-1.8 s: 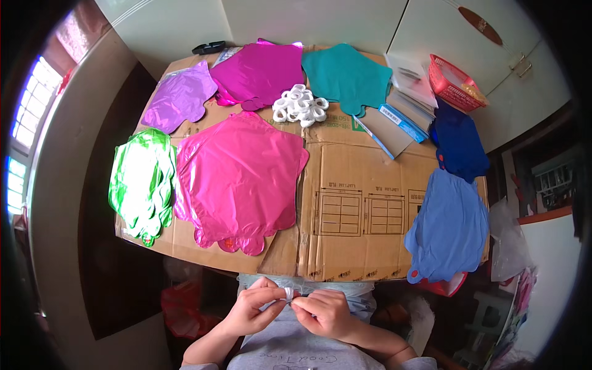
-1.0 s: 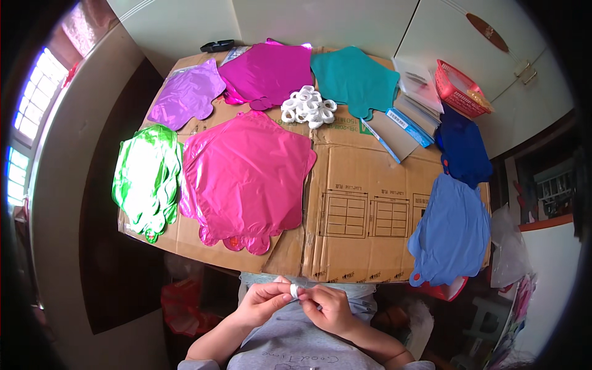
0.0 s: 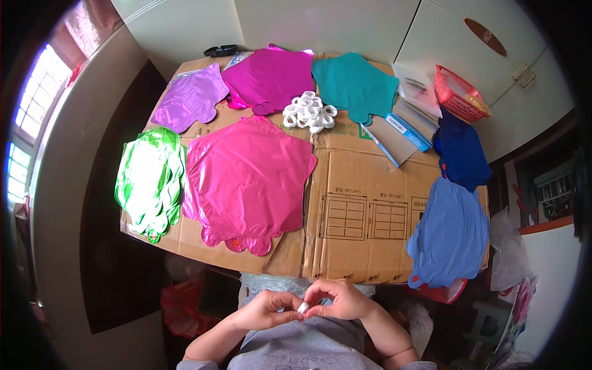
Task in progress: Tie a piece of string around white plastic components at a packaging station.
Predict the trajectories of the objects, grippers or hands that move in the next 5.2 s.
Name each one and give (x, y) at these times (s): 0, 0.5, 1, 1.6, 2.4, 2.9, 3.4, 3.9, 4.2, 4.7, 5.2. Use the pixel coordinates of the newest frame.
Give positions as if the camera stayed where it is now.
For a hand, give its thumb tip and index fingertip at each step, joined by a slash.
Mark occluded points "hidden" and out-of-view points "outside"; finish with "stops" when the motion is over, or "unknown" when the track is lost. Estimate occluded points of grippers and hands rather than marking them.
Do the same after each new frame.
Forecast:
white ribbon coil: (303, 308) (300, 307) (320, 279) (329, 112) hidden hidden hidden hidden hidden hidden hidden
white ribbon coil: hidden hidden hidden hidden hidden hidden hidden hidden hidden (231, 317) (244, 305)
left hand: (300, 316)/(303, 312) (295, 315)/(291, 296) (311, 282)/(297, 269) (322, 116)/(322, 114) (266, 339)/(280, 330) (199, 268)/(195, 265) (267, 284)/(268, 267) (284, 287)/(284, 270) (283, 288)/(286, 276) (160, 255)/(163, 251) (228, 304)/(230, 299)
right hand: (308, 315)/(306, 301) (304, 307)/(305, 301) (329, 284)/(334, 276) (364, 252)/(368, 247) (334, 308)/(333, 298) (319, 296)/(328, 284) (299, 285)/(302, 270) (298, 283)/(300, 270) (298, 291)/(300, 285) (324, 356)/(323, 353) (285, 323)/(277, 296)

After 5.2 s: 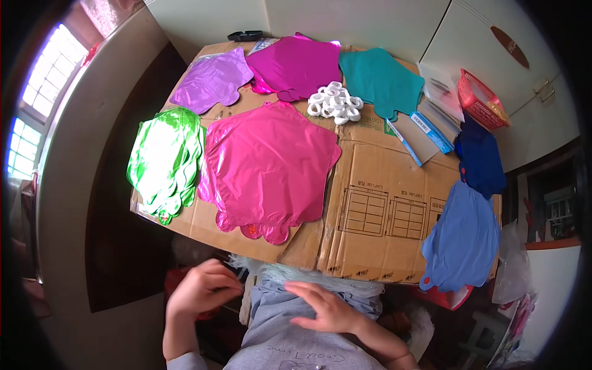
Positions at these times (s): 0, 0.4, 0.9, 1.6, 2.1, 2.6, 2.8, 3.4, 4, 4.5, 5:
white ribbon coil: (253, 295) (266, 284) (285, 313) (248, 299) (241, 285) (189, 279) (149, 287) (97, 291) hidden (42, 229) (161, 216)
left hand: (236, 292)/(239, 288) (234, 275)/(245, 275) (268, 324)/(271, 323) (235, 306)/(245, 306) (231, 287)/(236, 286) (133, 289)/(135, 289) (57, 301)/(60, 302) unknown
right hand: (293, 316)/(288, 287) (287, 295)/(278, 294) (297, 309)/(296, 305) (258, 304)/(257, 297) (254, 291)/(249, 286) (253, 269)/(247, 256) (252, 270)/(247, 257) (171, 265)/(164, 262) unknown

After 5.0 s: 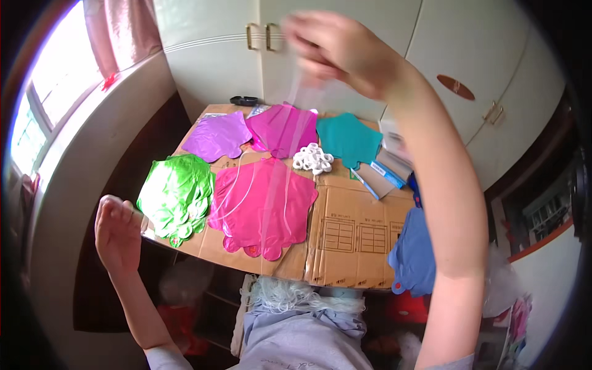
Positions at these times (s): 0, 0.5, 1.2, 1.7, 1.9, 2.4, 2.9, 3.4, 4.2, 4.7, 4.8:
white ribbon coil: (242, 194) (320, 183) (419, 302) (321, 310) (317, 299) (381, 293) (364, 307) (373, 302) (299, 311) (299, 320) (299, 310)
left hand: (104, 207)/(110, 206) (159, 189)/(160, 187) (329, 297)/(323, 294) (201, 280)/(194, 277) (164, 264)/(161, 263) (281, 270)/(280, 262) (247, 271)/(240, 267) (266, 313)/(263, 308) (299, 315)/(307, 314) (296, 323)/(305, 321) (293, 315)/(301, 312)
right hand: (293, 22)/(303, 48) (536, 172)/(534, 179) (511, 302)/(505, 306) (447, 301)/(443, 302) (494, 270)/(489, 272) (478, 291)/(478, 295) (492, 305)/(489, 309) (419, 336)/(424, 312) (305, 320)/(305, 317) (307, 316)/(308, 315) (303, 330)/(302, 330)

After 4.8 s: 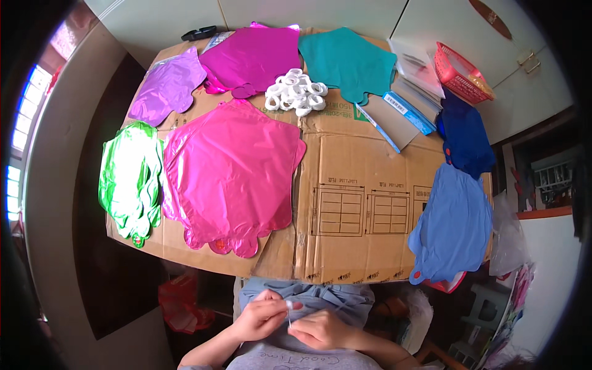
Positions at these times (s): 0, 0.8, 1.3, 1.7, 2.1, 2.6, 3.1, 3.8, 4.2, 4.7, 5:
white ribbon coil: (289, 305) (274, 311) (262, 320) (271, 326) (257, 337) (258, 324) (242, 304) (207, 326) (254, 316) (283, 308) (279, 302)
left hand: (282, 313)/(291, 308) (269, 314)/(276, 319) (258, 325)/(268, 328) (257, 321)/(266, 320) (250, 341)/(261, 343) (251, 325)/(259, 321) (243, 321)/(248, 319) (196, 332)/(207, 338) (249, 324)/(254, 323) (275, 314)/(288, 309) (276, 312)/(287, 303)
right hand: (296, 331)/(295, 331) (285, 332)/(285, 329) (283, 322)/(285, 321) (278, 331)/(277, 328) (271, 326)/(270, 323) (266, 329)/(266, 326) (261, 323)/(259, 318) (264, 280)/(257, 275) (259, 313)/(253, 287) (289, 310)/(289, 303) (289, 306)/(286, 300)

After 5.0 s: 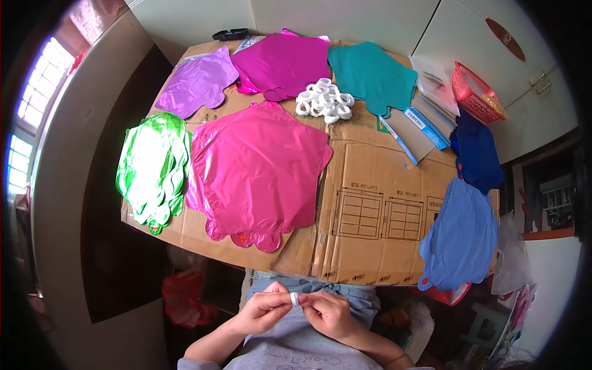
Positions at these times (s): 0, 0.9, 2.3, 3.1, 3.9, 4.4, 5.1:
white ribbon coil: (294, 299) (302, 298) (302, 304) (320, 263) (355, 115) stops
left hand: (289, 307)/(302, 299) (299, 306)/(302, 302) (299, 311)/(305, 313) (272, 268)/(263, 256) (266, 288)/(266, 284) (283, 269)/(283, 254) (274, 289)/(275, 278)
right hand: (303, 303)/(301, 297) (304, 302)/(314, 298) (310, 313)/(306, 298) (326, 261)/(324, 254) (357, 108)/(354, 107) (357, 343)/(344, 341) (319, 308)/(321, 307)

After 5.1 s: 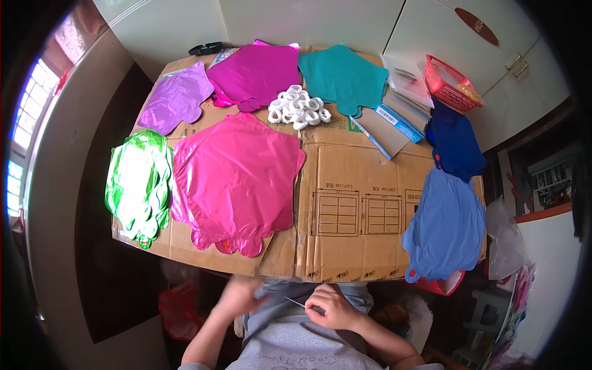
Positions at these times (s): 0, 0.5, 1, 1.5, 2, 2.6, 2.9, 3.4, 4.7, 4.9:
long white ribbon: (291, 300) (232, 304) (175, 289) (266, 320) (250, 319) (225, 302) (230, 303) (218, 283) (89, 266) (53, 256)
left hand: (264, 295)/(263, 283) (176, 285)/(171, 280) (136, 274)/(135, 273) (256, 334)/(258, 327) (240, 333)/(248, 330) (207, 304)/(218, 308) (224, 309)/(227, 305) (185, 289)/(193, 291) unknown
right hand: (309, 310)/(311, 308) (320, 325)/(324, 322) (336, 319)/(336, 314) (268, 324)/(259, 313) (260, 311)/(259, 305) (243, 307)/(237, 302) (241, 302)/(233, 297) (250, 280)/(247, 274) (185, 293)/(184, 292) (105, 284)/(108, 285)

